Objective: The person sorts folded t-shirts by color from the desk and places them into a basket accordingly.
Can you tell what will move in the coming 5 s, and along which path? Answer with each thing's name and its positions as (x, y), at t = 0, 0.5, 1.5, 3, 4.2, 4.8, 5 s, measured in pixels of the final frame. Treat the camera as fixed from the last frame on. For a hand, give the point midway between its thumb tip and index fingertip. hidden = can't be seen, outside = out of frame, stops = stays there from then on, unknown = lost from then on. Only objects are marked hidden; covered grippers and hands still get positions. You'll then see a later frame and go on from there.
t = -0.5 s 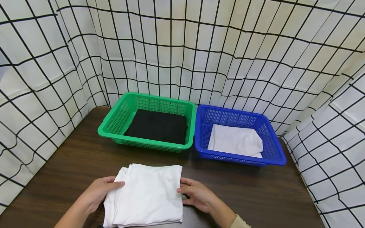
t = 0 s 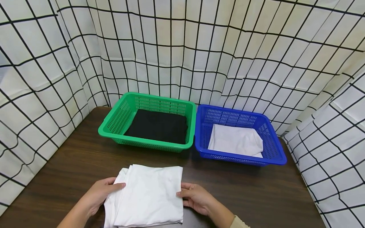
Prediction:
folded white t-shirt: (147, 196) (148, 199) (156, 193) (169, 168) (193, 137) (201, 126) (203, 122)
left hand: (119, 182) (122, 184) (127, 179) (138, 154) (161, 123) (171, 112) (173, 106)
right hand: (167, 189) (167, 196) (176, 188) (192, 164) (214, 134) (222, 125) (223, 121)

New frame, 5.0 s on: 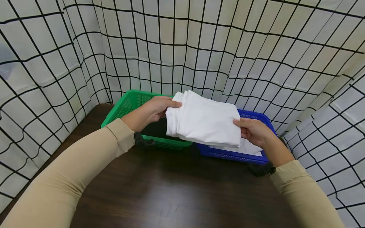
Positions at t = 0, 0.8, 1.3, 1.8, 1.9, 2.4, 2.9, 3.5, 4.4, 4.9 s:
folded white t-shirt: (204, 120) (211, 109) (217, 107) (226, 108) (228, 109) (231, 114) (232, 123) (231, 132) (229, 135) (228, 138)
left hand: (174, 105) (182, 93) (189, 93) (196, 95) (198, 96) (202, 101) (203, 112) (206, 122) (203, 129) (204, 125)
right hand: (224, 120) (230, 109) (235, 107) (242, 107) (242, 107) (245, 112) (242, 120) (241, 128) (237, 129) (242, 135)

